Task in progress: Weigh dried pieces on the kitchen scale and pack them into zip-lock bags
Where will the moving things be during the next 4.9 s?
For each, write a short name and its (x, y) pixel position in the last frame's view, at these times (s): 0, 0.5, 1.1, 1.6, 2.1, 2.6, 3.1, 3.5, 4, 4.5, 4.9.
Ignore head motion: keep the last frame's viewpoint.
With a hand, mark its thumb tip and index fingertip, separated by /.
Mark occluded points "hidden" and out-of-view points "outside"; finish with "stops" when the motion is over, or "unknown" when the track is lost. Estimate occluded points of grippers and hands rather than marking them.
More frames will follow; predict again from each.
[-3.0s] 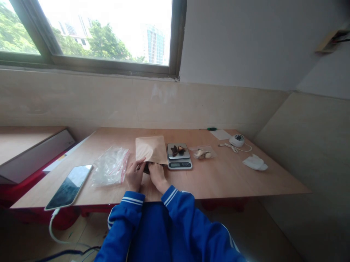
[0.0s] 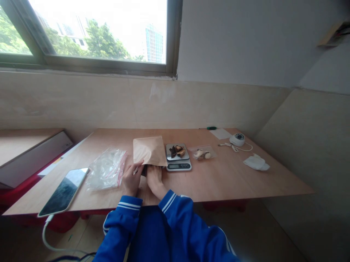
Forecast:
tan dried slice: (181, 153) (181, 153) (181, 153) (181, 153) (181, 153) (182, 153) (182, 153) (183, 153) (185, 154) (200, 166) (201, 166)
pale dried slices: hidden hidden hidden hidden (158, 172) (177, 158) (176, 154) stops
right hand: (146, 166)/(146, 163) (151, 169)/(149, 168) (155, 168)/(152, 169) (155, 173)/(151, 169) (162, 171)/(159, 168) (181, 154)/(180, 155) (184, 152)/(181, 150) (186, 153)/(184, 152) (188, 153)/(188, 152) (203, 168)/(204, 169) (205, 168)/(204, 168)

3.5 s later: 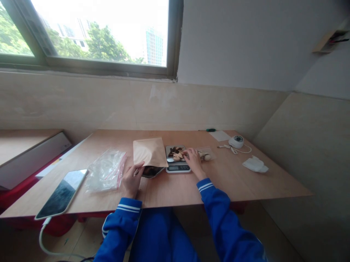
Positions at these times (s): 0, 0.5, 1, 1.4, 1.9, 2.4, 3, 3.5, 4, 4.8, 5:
curled brown dried piece: (180, 150) (180, 150) (180, 150) (180, 150) (180, 150) (180, 150) (180, 150) (180, 150) (187, 157) (200, 170) (200, 170)
tan dried slice: (183, 155) (184, 155) (200, 168) (201, 168) (201, 168) (201, 168) (200, 168) (184, 154) stops
left hand: (143, 166)/(143, 164) (143, 167)/(143, 164) (143, 166)/(143, 164) (139, 165)/(139, 161) stops
right hand: (186, 155)/(183, 154) (187, 155)/(187, 154) (203, 170)/(204, 170) (204, 170)/(204, 170) (204, 171)/(204, 170) (204, 171)/(203, 171) (199, 166)/(200, 166) (187, 153)/(186, 154) unknown

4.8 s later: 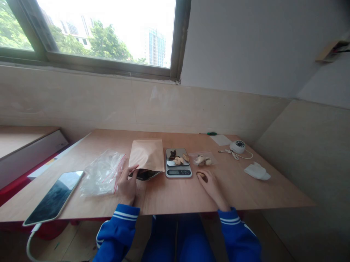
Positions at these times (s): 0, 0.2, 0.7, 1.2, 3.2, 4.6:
curled brown dried piece: (201, 175) (202, 175) (206, 176) (206, 176) hidden (209, 175)
left hand: (136, 169)/(137, 166) (136, 169)/(136, 166) (138, 169)/(138, 167) (138, 170)/(139, 168) (136, 169)/(137, 167) (120, 175)/(118, 171)
right hand: (200, 175)/(198, 173) (200, 176)/(198, 173) (182, 182)/(175, 175) (150, 177)/(145, 174) (186, 148)/(185, 148) (208, 177)/(206, 172)

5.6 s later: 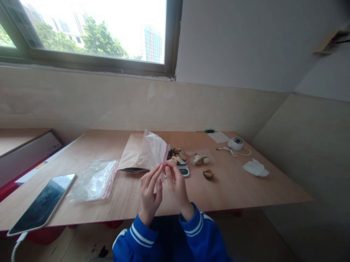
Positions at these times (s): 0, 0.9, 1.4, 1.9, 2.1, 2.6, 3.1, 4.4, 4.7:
clear zip-lock bag with red seal: (154, 150) (181, 173) (184, 171) (172, 163) (169, 168) (165, 168) (162, 168) stops
clear zip-lock bag with red seal: (153, 150) (103, 160) (103, 174) stops
tan dried slice: (183, 155) (183, 155) (183, 155) (182, 155) (182, 155) (176, 153) (163, 179) hidden hidden
pale dried slices: (176, 159) (176, 159) (176, 159) (176, 159) (176, 159) (176, 159) (175, 160) (163, 179) hidden
dark dried pieces: (170, 154) (170, 154) (170, 154) (170, 154) (170, 154) (170, 154) (170, 154) (171, 153) (176, 150)
left hand: (160, 179)/(163, 167) (116, 166)/(113, 161) (178, 180)/(181, 168) (163, 166)/(164, 166) (162, 169)/(161, 172) (158, 168)/(157, 167) (156, 170)/(154, 169) stops
right hand: (165, 168)/(162, 163) (193, 176)/(191, 175) (178, 174)/(177, 176) (191, 154)/(187, 157) (184, 156)/(184, 154) (182, 154)/(178, 155) (175, 162)/(177, 157) (169, 157)/(168, 153) (180, 145)/(178, 148)

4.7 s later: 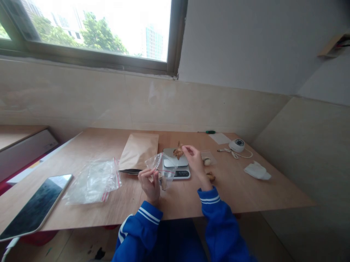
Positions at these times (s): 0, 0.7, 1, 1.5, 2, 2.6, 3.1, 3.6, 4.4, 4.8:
clear zip-lock bag with red seal: (162, 171) (160, 171) (160, 172) (160, 172) (160, 173) (169, 177) (177, 179) stops
pale dried slices: hidden hidden hidden hidden hidden (167, 182) (177, 184) stops
dark dried pieces: (178, 152) (165, 166) (162, 166) (163, 167) (160, 167) (163, 177) (171, 181) stops
left hand: (155, 172)/(154, 172) (153, 172)/(151, 173) (153, 173)/(151, 173) (154, 173)/(152, 173) (152, 174)/(150, 174) (152, 169)/(144, 163) (163, 168)/(163, 171) stops
right hand: (182, 147)/(180, 149) (167, 165)/(163, 163) (179, 150)/(174, 147) (177, 150)/(177, 146) (174, 160)/(171, 157) (184, 167)/(175, 167) (194, 170)/(192, 170) (198, 172)/(194, 172) (192, 173)/(190, 173) (194, 172)/(192, 173)

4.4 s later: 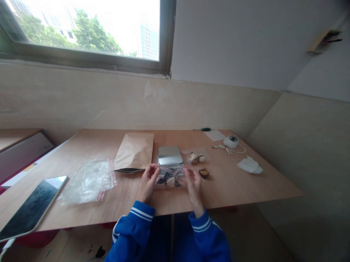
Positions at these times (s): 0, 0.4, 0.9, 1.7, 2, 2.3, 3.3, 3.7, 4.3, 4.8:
clear zip-lock bag with red seal: (171, 178) (171, 177) (167, 180) (166, 178) (166, 178) (166, 178) (170, 180) (180, 176) (200, 157) (197, 156)
pale dried slices: (171, 182) (171, 181) hidden hidden hidden hidden (169, 183) (181, 181) (201, 161) (200, 160)
dark dried pieces: (163, 180) (163, 179) (164, 182) (165, 179) (164, 179) (164, 178) (163, 181) (175, 179) (196, 159) (194, 157)
left hand: (160, 169)/(159, 169) (158, 168)/(157, 168) (160, 171)/(160, 170) (159, 172)/(158, 171) (159, 172)/(158, 171) (159, 173)/(159, 170) (151, 173)/(155, 175) (155, 176)/(160, 180) stops
right hand: (186, 169)/(184, 169) (188, 169)/(187, 169) (164, 170)/(162, 171) (167, 167)/(163, 173) (163, 172)/(161, 172) (170, 169)/(164, 173) (181, 172)/(176, 172) (201, 161)/(195, 165) (212, 144)/(216, 142) (194, 155)/(197, 149)

